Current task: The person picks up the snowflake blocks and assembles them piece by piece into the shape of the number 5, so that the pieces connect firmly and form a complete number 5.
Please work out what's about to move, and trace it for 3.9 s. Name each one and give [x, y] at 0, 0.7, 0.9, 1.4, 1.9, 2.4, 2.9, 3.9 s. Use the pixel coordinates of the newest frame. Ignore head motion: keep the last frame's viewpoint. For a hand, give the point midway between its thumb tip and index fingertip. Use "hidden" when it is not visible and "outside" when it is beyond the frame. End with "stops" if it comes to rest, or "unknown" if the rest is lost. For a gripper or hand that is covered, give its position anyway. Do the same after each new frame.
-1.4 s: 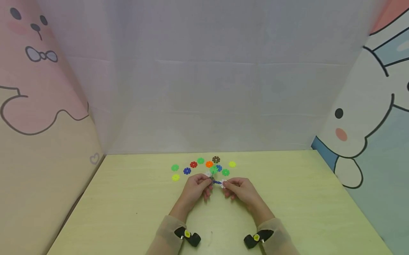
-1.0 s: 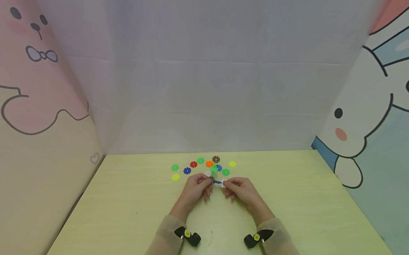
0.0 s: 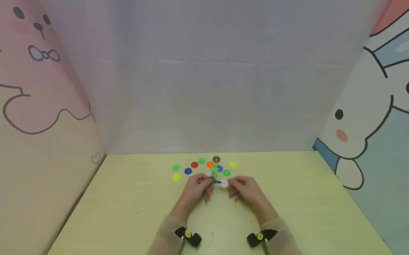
green snowflake block: [227, 173] [227, 173] [227, 173] [229, 182] [230, 185] [230, 185] [231, 184] [228, 181]
right hand: [227, 182] [226, 172] [225, 174] [226, 184] [227, 186] [231, 186] [230, 185] [228, 183]

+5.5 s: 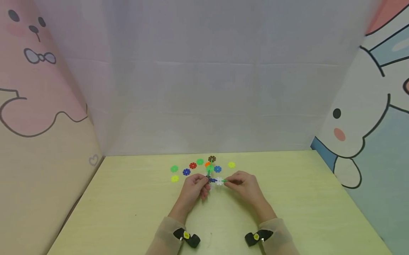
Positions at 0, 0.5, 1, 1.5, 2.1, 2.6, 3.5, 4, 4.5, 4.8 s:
yellow snowflake block: [231, 165] [231, 165] [231, 165] [231, 165] [231, 165] [231, 166] [232, 176] [231, 181] stops
right hand: [224, 183] [225, 184] [229, 183] [232, 173] [230, 164] [231, 167] [231, 176] [230, 179] stops

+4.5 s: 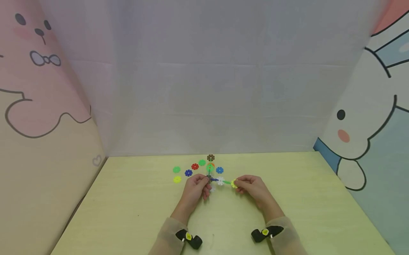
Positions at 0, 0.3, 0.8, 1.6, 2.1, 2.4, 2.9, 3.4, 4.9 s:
green, brown and blue snowflake block assembly: [212, 172] [211, 172] [211, 172] [212, 172] [212, 172] [212, 172] [212, 173] [212, 174] [230, 170]
white snowflake block: [220, 181] [220, 181] [220, 181] [220, 181] [221, 182] [221, 182] [220, 183] [220, 184] [228, 179]

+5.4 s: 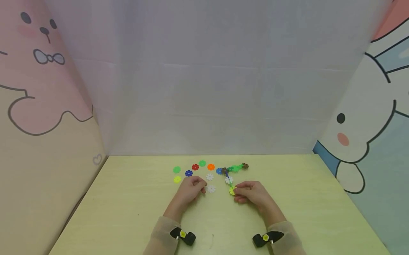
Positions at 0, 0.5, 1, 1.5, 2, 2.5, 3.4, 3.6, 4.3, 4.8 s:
yellow snowflake block: [233, 191] [232, 190] [228, 188] [229, 187] [228, 186] [228, 187] [229, 188] [228, 188] [225, 191] [223, 193]
white snowflake block: [212, 189] [212, 189] [212, 188] [215, 189] [225, 193] [226, 194] [224, 192] [222, 188] [225, 189] [226, 191]
left hand: [205, 184] [203, 181] [210, 188] [213, 191] [223, 193] [223, 195] [221, 191] stops

